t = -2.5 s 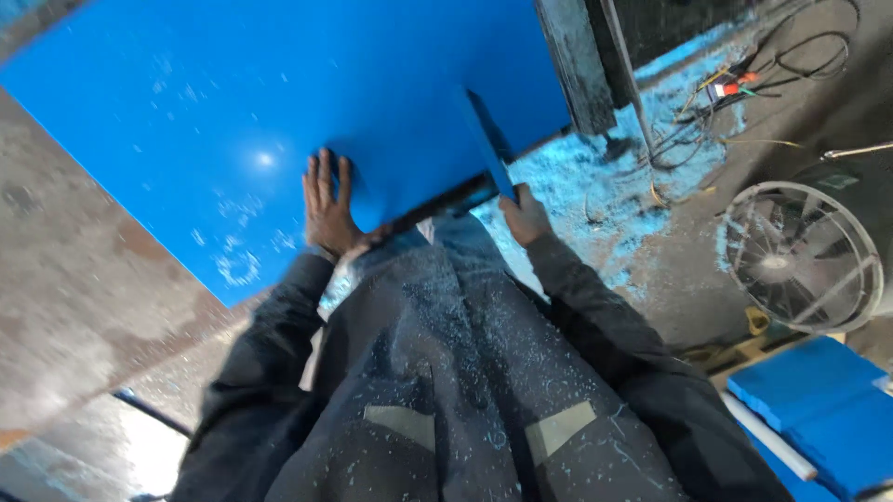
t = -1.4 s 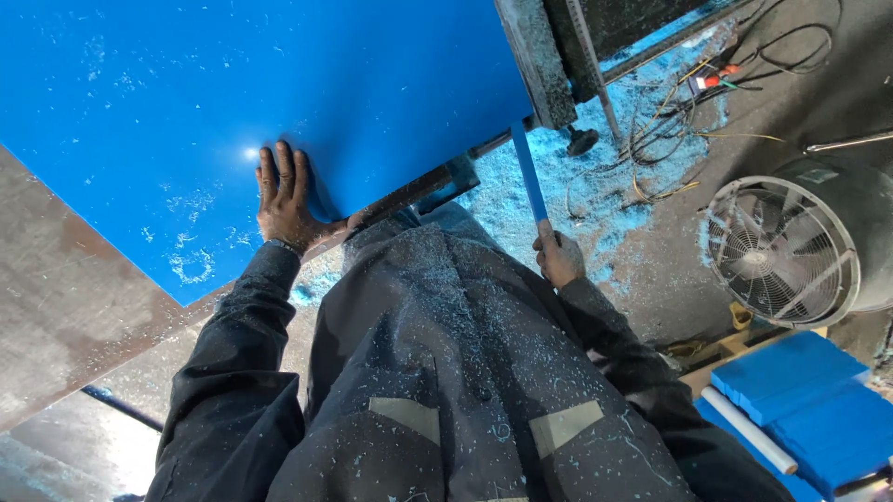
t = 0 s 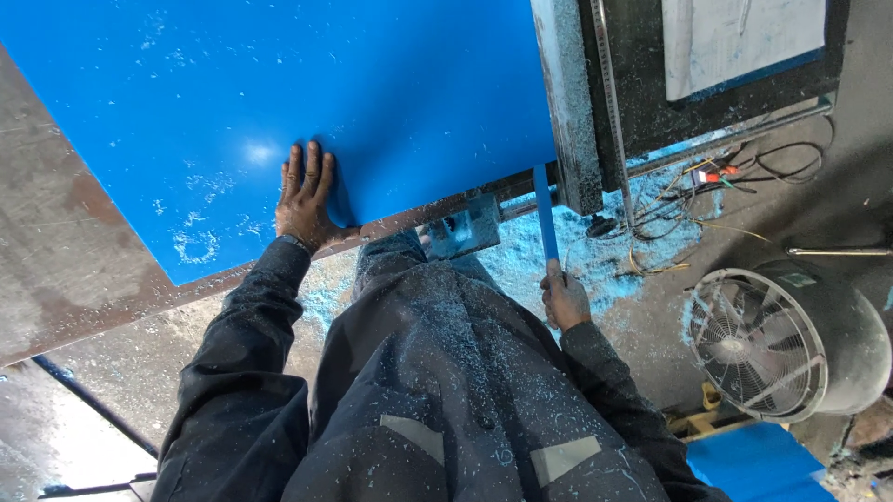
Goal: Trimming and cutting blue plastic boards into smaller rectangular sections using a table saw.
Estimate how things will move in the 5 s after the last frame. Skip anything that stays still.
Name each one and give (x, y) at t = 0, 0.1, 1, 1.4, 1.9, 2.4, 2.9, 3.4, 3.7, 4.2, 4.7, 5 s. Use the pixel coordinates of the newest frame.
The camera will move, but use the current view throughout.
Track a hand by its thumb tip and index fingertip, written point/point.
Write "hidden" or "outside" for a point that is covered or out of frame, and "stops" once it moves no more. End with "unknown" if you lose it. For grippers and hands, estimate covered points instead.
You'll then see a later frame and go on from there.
large blue plastic board: (286, 91) (286, 93) (296, 91) (287, 90) (289, 88) (299, 71) (293, 48) (292, 39) (301, 31) (307, 19) (305, 15) (303, 8)
blue plastic push stick: (547, 223) (547, 222) (545, 212) (541, 210) (541, 202) (545, 177) (544, 145) (546, 133) (547, 118) (545, 101) (546, 94) (546, 85)
rusty metal sliding saw table: (63, 237) (70, 236) (62, 239) (58, 236) (64, 226) (76, 202) (80, 188) (71, 170) (86, 169) (92, 170) (92, 168) (86, 158)
left hand: (362, 237)/(332, 156) (360, 239)/(331, 154) (356, 231)/(321, 144) (354, 226)/(320, 142) (352, 216)/(317, 130) (349, 193)/(315, 100) (341, 164)/(301, 61) (337, 145)/(302, 42) (332, 130)/(296, 23) (319, 108)/outside (315, 97)/outside (313, 91)/outside
right hand: (552, 265)/(543, 288) (552, 264)/(544, 288) (550, 257)/(542, 281) (546, 256)/(539, 279) (547, 245)/(539, 269) (550, 220)/(543, 246) (549, 193)/(542, 220) (550, 181)/(545, 209) (550, 167)/(544, 200) (546, 151)/(541, 183) (548, 139)/(542, 176) (548, 129)/(543, 166)

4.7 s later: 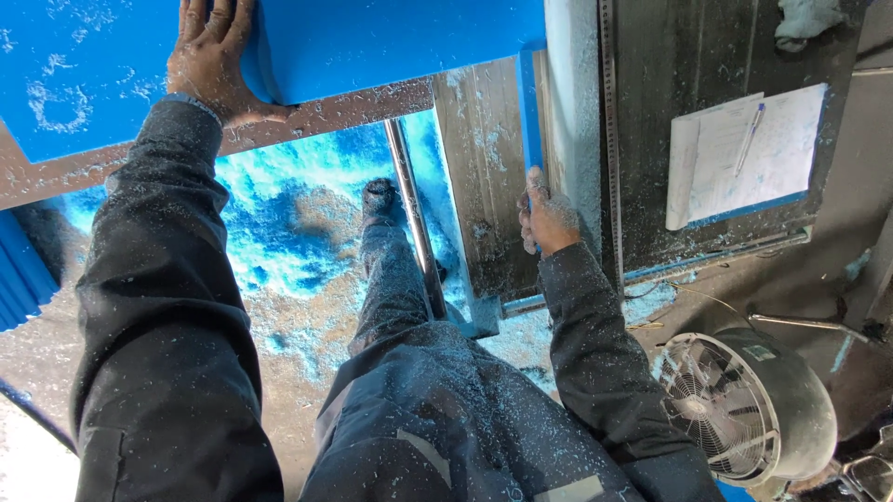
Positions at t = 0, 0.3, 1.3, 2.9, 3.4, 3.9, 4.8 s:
large blue plastic board: (279, 28) (278, 21) outside hidden (281, 18) (331, 82) (327, 175)
blue plastic push stick: (530, 125) (531, 115) (564, 18) (301, 77) (301, 77) (301, 77) (335, 277)
rusty metal sliding saw table: (20, 179) (15, 167) outside outside outside outside outside
left hand: (288, 114)/outside (285, 108)/outside (282, 92)/outside unknown
right hand: (532, 171)/(525, 209) (533, 161)/(526, 199) (574, 39)/(560, 88) (368, 165)/(365, 159) (391, 217)/(393, 208) (400, 271)/(405, 261) (363, 289)/(371, 264)

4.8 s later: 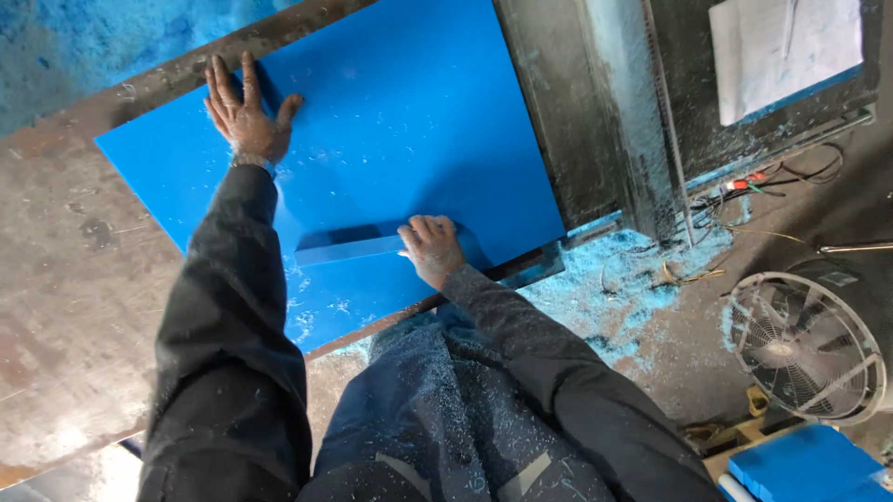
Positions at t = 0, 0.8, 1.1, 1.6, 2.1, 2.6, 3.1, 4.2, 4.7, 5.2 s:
large blue plastic board: (349, 153) (335, 167) (362, 156) (364, 148) (371, 151) (377, 149) (379, 149) (334, 159) (328, 156) (334, 148)
blue plastic push stick: (374, 245) (516, 193) (523, 164) (542, 190) (513, 198) (518, 183) (522, 177) (558, 253) stops
left hand: (297, 106)/(245, 55) (226, 225)/(181, 244) (249, 215)/(201, 233) (246, 223)/(219, 231) (249, 225)/(218, 226) (248, 226)/(221, 227) (254, 223)/(224, 226) (380, 288)/(344, 224) stops
right hand: (400, 251)/(402, 226) (521, 234)/(547, 224) (539, 206)/(567, 181) (539, 236)/(569, 226) (526, 242)/(548, 227) (524, 233)/(548, 216) (528, 227)/(555, 207) (573, 298)/(568, 311) (568, 299)/(568, 312) (564, 298)/(567, 308)

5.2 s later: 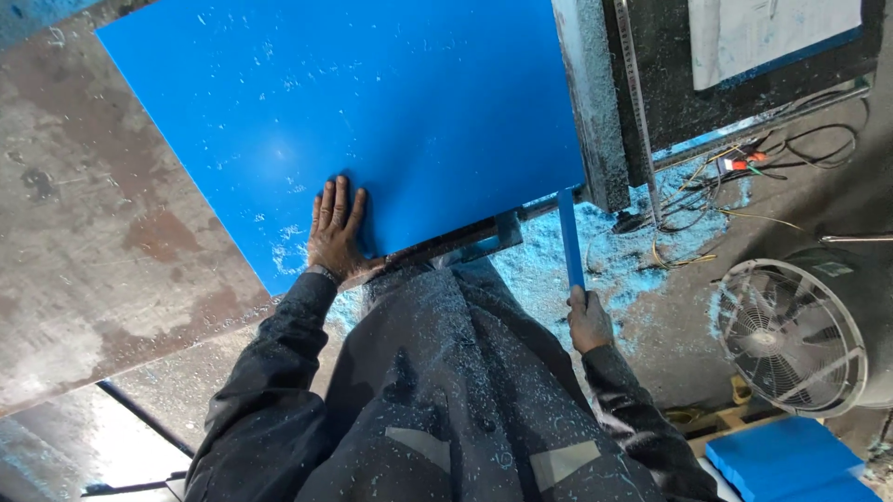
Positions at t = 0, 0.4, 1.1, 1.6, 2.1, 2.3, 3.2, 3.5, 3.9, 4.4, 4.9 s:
large blue plastic board: (356, 112) (352, 112) (351, 104) (345, 101) (344, 103) (345, 100) (358, 110) (358, 107) (357, 97) (359, 81) (348, 65)
blue plastic push stick: (571, 245) (569, 236) (565, 227) (559, 221) (558, 216) (559, 214) (563, 194) (562, 189) (562, 184) (564, 172) (556, 143)
rusty metal sliding saw table: (105, 230) (108, 235) (104, 227) (103, 223) (104, 227) (103, 221) (121, 215) (123, 213) (122, 204) (127, 190) (119, 175)
left hand: (388, 265)/(362, 191) (387, 254)/(356, 183) (382, 240)/(349, 172) (375, 241)/(344, 168) (374, 236)/(342, 163) (372, 235)/(340, 158) (371, 223)/(336, 143) (369, 216)/(334, 136) (367, 213)/(334, 128) (362, 197)/(332, 109) (347, 170)/(315, 75)
right hand: (575, 293)/(575, 303) (571, 281)/(574, 294) (568, 276)/(571, 288) (564, 266)/(566, 284) (562, 262)/(565, 275) (562, 260)/(566, 273) (568, 244)/(581, 248) (568, 239)/(587, 239) (568, 234)/(592, 230) (567, 222)/(578, 231) (559, 194)/(572, 204)

